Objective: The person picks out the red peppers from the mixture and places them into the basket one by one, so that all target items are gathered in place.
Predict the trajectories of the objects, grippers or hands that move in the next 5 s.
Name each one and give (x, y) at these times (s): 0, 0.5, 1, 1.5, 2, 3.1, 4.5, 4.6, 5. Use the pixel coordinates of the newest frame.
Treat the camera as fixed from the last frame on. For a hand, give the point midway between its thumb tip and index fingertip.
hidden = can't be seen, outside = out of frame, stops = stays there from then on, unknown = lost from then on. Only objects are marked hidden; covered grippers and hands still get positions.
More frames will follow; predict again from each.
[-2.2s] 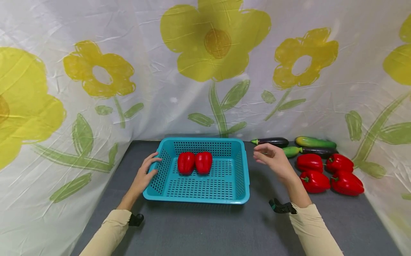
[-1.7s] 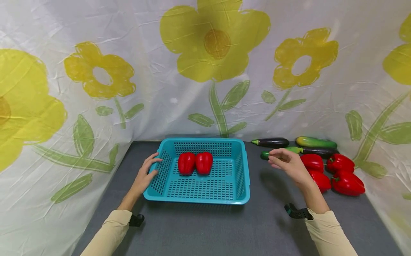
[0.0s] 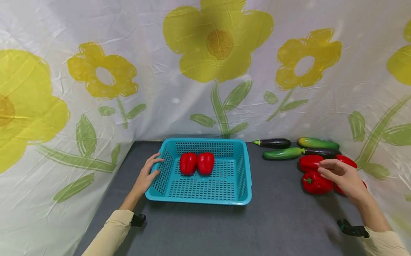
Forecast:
red bell pepper: (317, 183) (317, 183) (317, 183) (318, 182) (316, 182) (304, 173) (279, 161) (277, 160) (270, 154)
right hand: (310, 167) (317, 174) (311, 177) (307, 179) (307, 178) (296, 170) (275, 157) (272, 156) (267, 150)

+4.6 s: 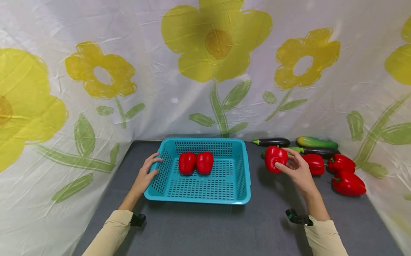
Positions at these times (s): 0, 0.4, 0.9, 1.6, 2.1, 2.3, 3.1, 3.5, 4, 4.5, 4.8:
red bell pepper: (276, 159) (270, 153) (261, 150) (247, 146) (238, 144) (233, 145) (221, 149) (220, 153) (220, 156) stops
right hand: (271, 156) (266, 150) (256, 145) (245, 142) (234, 139) (229, 139) (216, 143) (214, 146) (214, 149) stops

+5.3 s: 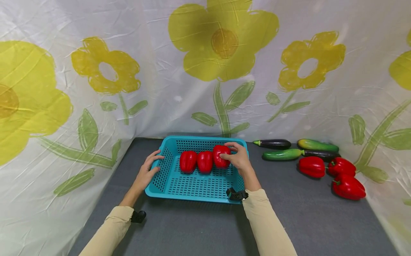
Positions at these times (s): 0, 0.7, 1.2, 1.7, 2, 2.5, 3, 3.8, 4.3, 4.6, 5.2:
red bell pepper: (222, 157) (229, 162) stops
right hand: (215, 150) (217, 143) (221, 143) (232, 145) (237, 147) (248, 154) (264, 161) (287, 164) (305, 163) (309, 162) (308, 162)

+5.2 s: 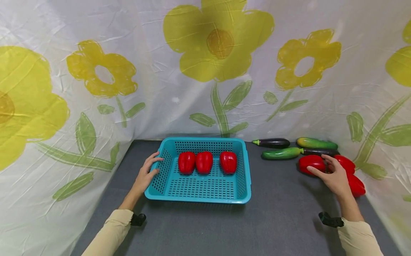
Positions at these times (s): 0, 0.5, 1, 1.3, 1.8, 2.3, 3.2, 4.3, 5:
red bell pepper: (311, 165) (313, 165) (311, 165) (310, 165) (310, 165) (310, 164) (313, 162) (298, 161) (285, 157)
right hand: (308, 160) (306, 158) (303, 158) (303, 158) (302, 158) (304, 158) (306, 157) (290, 156) (278, 151)

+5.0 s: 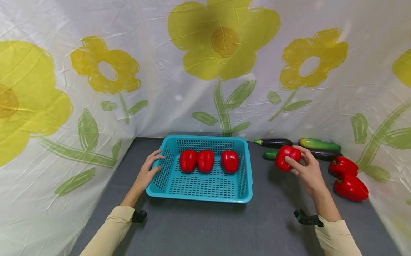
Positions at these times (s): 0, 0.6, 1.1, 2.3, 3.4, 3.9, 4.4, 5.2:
red bell pepper: (288, 158) (272, 153) (259, 154) (230, 161) (207, 162) (199, 166) (191, 168) (187, 175)
right hand: (280, 151) (266, 147) (252, 147) (224, 155) (202, 155) (194, 159) (186, 161) (182, 168)

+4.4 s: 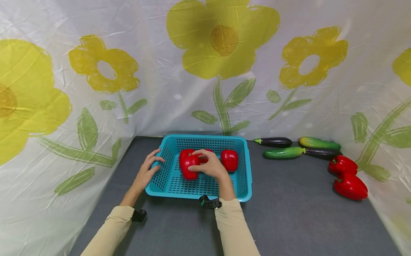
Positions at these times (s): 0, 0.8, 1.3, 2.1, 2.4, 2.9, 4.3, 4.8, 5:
red bell pepper: (191, 167) (186, 175) (185, 178) (186, 181) stops
right hand: (185, 160) (182, 168) (180, 171) (187, 164) (192, 161) (204, 158) (234, 161) (248, 162) (254, 164)

